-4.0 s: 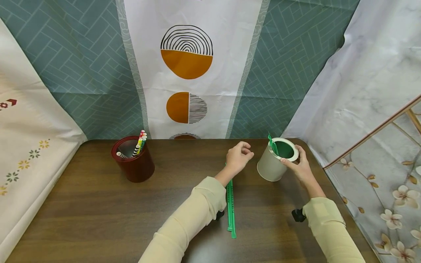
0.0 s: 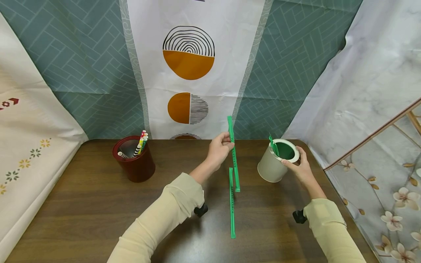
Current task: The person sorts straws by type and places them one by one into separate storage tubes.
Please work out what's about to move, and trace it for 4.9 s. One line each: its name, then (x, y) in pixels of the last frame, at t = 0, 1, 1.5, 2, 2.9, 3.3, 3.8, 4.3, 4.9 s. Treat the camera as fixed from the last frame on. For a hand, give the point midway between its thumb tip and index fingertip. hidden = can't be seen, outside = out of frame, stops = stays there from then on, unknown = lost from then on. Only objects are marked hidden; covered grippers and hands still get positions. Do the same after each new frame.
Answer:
green wrapped straw: (234, 154) (257, 128) (263, 134) (268, 140) (274, 145) (274, 145) (274, 145) hidden hidden
left hand: (231, 138) (249, 119) (256, 125) (265, 136) (265, 150) (252, 159) (237, 173) (233, 179) (231, 183)

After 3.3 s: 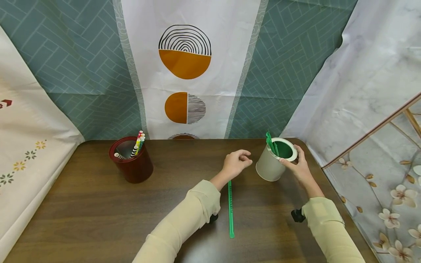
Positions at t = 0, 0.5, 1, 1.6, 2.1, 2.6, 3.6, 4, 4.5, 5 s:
green wrapped straw: (231, 203) (231, 203) (230, 201) (229, 201) (227, 201) (225, 195) (230, 171) (233, 160) (242, 146) (252, 134)
left hand: (250, 158) (235, 172) (232, 178) (230, 183) (227, 181) (228, 175) (228, 151) (226, 141) (230, 129) (237, 122)

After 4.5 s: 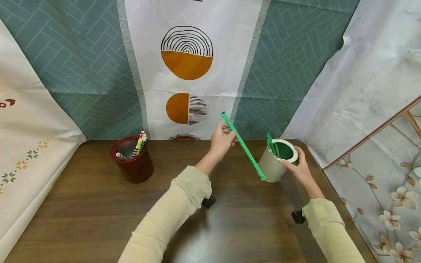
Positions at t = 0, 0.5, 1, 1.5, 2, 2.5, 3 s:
green wrapped straw: (243, 146) (253, 134) (257, 134) (264, 137) (268, 142) (272, 144) (272, 144)
left hand: (231, 130) (238, 123) (246, 124) (256, 130) (263, 139) (260, 147) (243, 152)

